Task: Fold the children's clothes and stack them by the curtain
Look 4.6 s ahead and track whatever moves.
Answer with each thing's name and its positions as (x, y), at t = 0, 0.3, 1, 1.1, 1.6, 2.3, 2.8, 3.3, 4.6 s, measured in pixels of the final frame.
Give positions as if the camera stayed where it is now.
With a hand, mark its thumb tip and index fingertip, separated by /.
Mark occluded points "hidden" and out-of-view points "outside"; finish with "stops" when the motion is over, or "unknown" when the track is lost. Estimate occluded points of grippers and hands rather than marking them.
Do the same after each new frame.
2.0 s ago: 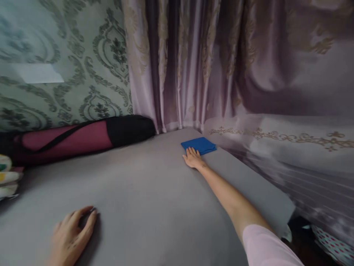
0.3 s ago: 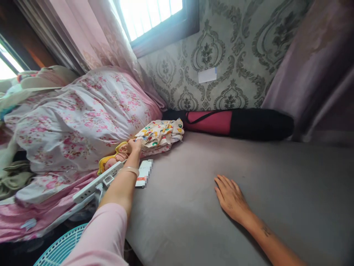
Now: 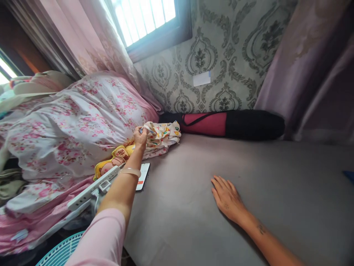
white child's shirt with colorful letter print: (161, 135) (167, 135) (210, 160) (214, 165) (216, 170) (245, 164) (243, 161) (226, 188) (224, 183)
left hand: (145, 128)/(145, 128) (165, 121)/(164, 123) (215, 147)/(211, 147) (221, 151)/(218, 151) (234, 171)/(229, 162) (239, 193)/(242, 190) (195, 151)/(199, 148) (205, 181)/(204, 184) (214, 185)/(212, 187)
right hand: (214, 190)/(211, 181) (215, 190)/(210, 181) (238, 165)/(232, 163) (233, 168)/(231, 161) (244, 164)/(240, 163) (303, 155)/(296, 155) (309, 157)/(304, 157) (263, 211)/(274, 222) (258, 204)/(255, 208)

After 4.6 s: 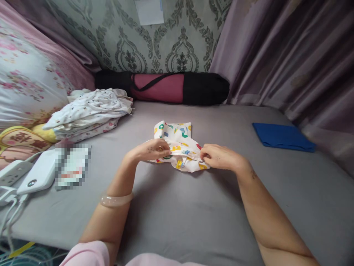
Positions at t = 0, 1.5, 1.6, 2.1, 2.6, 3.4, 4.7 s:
left hand: (170, 152)/(169, 154) (179, 153)/(175, 157) (179, 152)/(175, 156) (180, 151)/(175, 153) (180, 152)/(175, 153) (170, 153)/(169, 153) (172, 154)/(170, 154)
right hand: (205, 158)/(202, 161) (188, 155)/(190, 158) (188, 154)/(190, 158) (188, 152)/(190, 155) (189, 153)/(190, 155) (193, 155)/(194, 155) (185, 153)/(190, 151)

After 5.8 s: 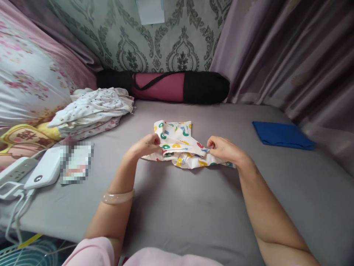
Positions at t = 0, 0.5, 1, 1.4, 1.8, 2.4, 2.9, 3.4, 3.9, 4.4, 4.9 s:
white child's shirt with colorful letter print: (180, 146) (178, 145) (181, 147) (182, 147) (185, 147) (184, 115) (188, 112) (185, 111) (193, 59) (204, 98) (187, 93)
left hand: (159, 149)/(159, 147) (158, 152)/(164, 151) (168, 147)/(171, 143) (171, 139)/(170, 139) (170, 137)/(166, 141) (153, 82)/(155, 82) outside outside outside outside/(165, 10) outside/(152, 4)
right hand: (211, 152)/(207, 149) (205, 155)/(200, 154) (204, 140)/(202, 140) (202, 141)/(201, 141) (203, 137)/(203, 140) (227, 80)/(222, 81) outside unknown

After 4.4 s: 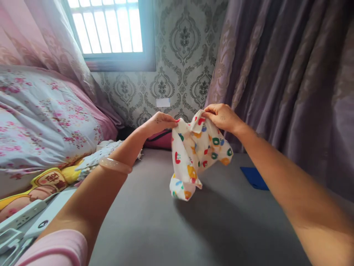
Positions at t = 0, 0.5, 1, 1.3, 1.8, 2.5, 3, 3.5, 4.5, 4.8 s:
white child's shirt with colorful letter print: (194, 151) (184, 148) (186, 147) (186, 152) hidden (191, 235) (191, 235) (190, 220) (189, 215) (188, 214)
left hand: (176, 116)/(174, 118) (171, 112)/(169, 116) (165, 113)/(167, 113) (160, 117)/(162, 115) (130, 101)/(137, 89) (173, 175)/(170, 178) (171, 175)/(172, 175) (173, 168)/(174, 169) (175, 164)/(174, 167) (174, 164)/(174, 164)
right hand: (205, 108)/(206, 110) (198, 113)/(199, 116) (207, 109)/(207, 109) (215, 117)/(214, 111) (265, 109)/(249, 103) (199, 172)/(199, 174) (198, 178)/(198, 178) (197, 170)/(198, 171) (195, 166)/(195, 168) (195, 165)/(196, 168)

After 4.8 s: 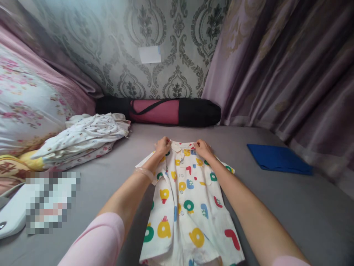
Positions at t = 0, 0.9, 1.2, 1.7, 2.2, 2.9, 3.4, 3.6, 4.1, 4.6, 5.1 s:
white child's shirt with colorful letter print: (185, 194) (187, 199) (188, 199) (189, 201) (189, 201) (189, 201) (190, 201) (190, 200) (190, 200) (189, 195) (186, 197)
left hand: (170, 142)/(170, 142) (198, 151)/(201, 153) (204, 159)/(207, 156) (207, 164)/(208, 155) (207, 164)/(208, 153) (212, 164)/(209, 154) (213, 166)/(209, 155) (207, 165)/(207, 154) (199, 160)/(202, 152) (142, 162)/(139, 163) (144, 167)/(140, 169)
right hand: (195, 143)/(195, 145) (232, 156)/(231, 165) (222, 160)/(226, 168) (209, 165)/(213, 169) (212, 165)/(217, 163) (229, 158)/(229, 153) (231, 160)/(226, 154) (207, 161)/(205, 153) (208, 163)/(209, 155) (206, 162)/(207, 155) (169, 152)/(165, 147)

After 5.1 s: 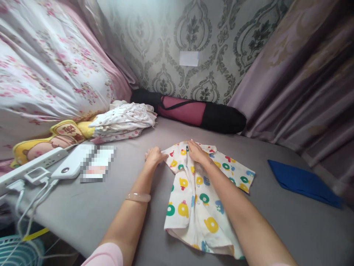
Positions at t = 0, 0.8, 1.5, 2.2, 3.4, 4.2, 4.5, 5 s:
left hand: (166, 156)/(162, 157) (158, 140)/(158, 140) (160, 142)/(158, 143) (156, 184)/(152, 180) (144, 209)/(142, 202) (196, 242)/(193, 245) (201, 259)/(201, 261) (192, 198)/(192, 178)
right hand: (190, 148)/(186, 143) (181, 148)/(186, 142) (177, 150)/(182, 143) (236, 194)/(233, 191) (257, 249)/(247, 246) (219, 212)/(231, 230) (212, 223)/(216, 241) (208, 201)/(207, 184)

